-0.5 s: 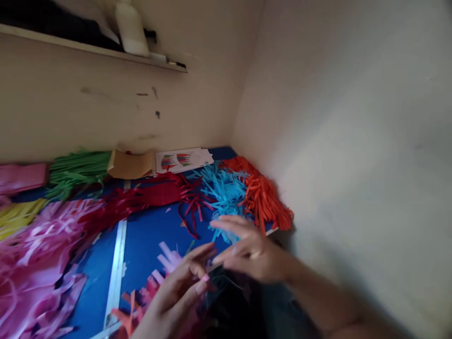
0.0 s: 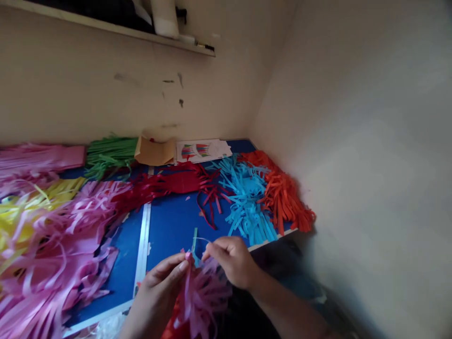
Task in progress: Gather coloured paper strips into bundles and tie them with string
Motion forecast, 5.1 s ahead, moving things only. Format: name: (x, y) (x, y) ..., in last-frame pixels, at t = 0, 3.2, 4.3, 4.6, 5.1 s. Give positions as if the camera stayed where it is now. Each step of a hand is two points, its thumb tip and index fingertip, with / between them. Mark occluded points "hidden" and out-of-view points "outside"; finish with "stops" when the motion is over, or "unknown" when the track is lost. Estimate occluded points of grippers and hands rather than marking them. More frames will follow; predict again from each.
pink and red paper strip bundle: (198, 299) (178, 276) stops
left hand: (188, 262)/(188, 256) outside outside outside outside

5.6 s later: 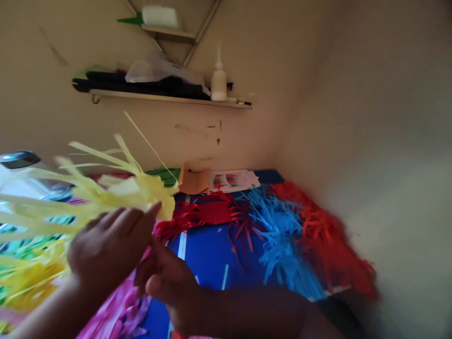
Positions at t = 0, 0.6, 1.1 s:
yellow fringed paper sheet: (124, 195) (223, 249) (226, 238)
left hand: (152, 230)/(165, 212) (205, 272)/(220, 262) (199, 246)/(209, 238)
right hand: (130, 287)/(133, 242) (291, 223)/(294, 213) (237, 250)/(228, 247)

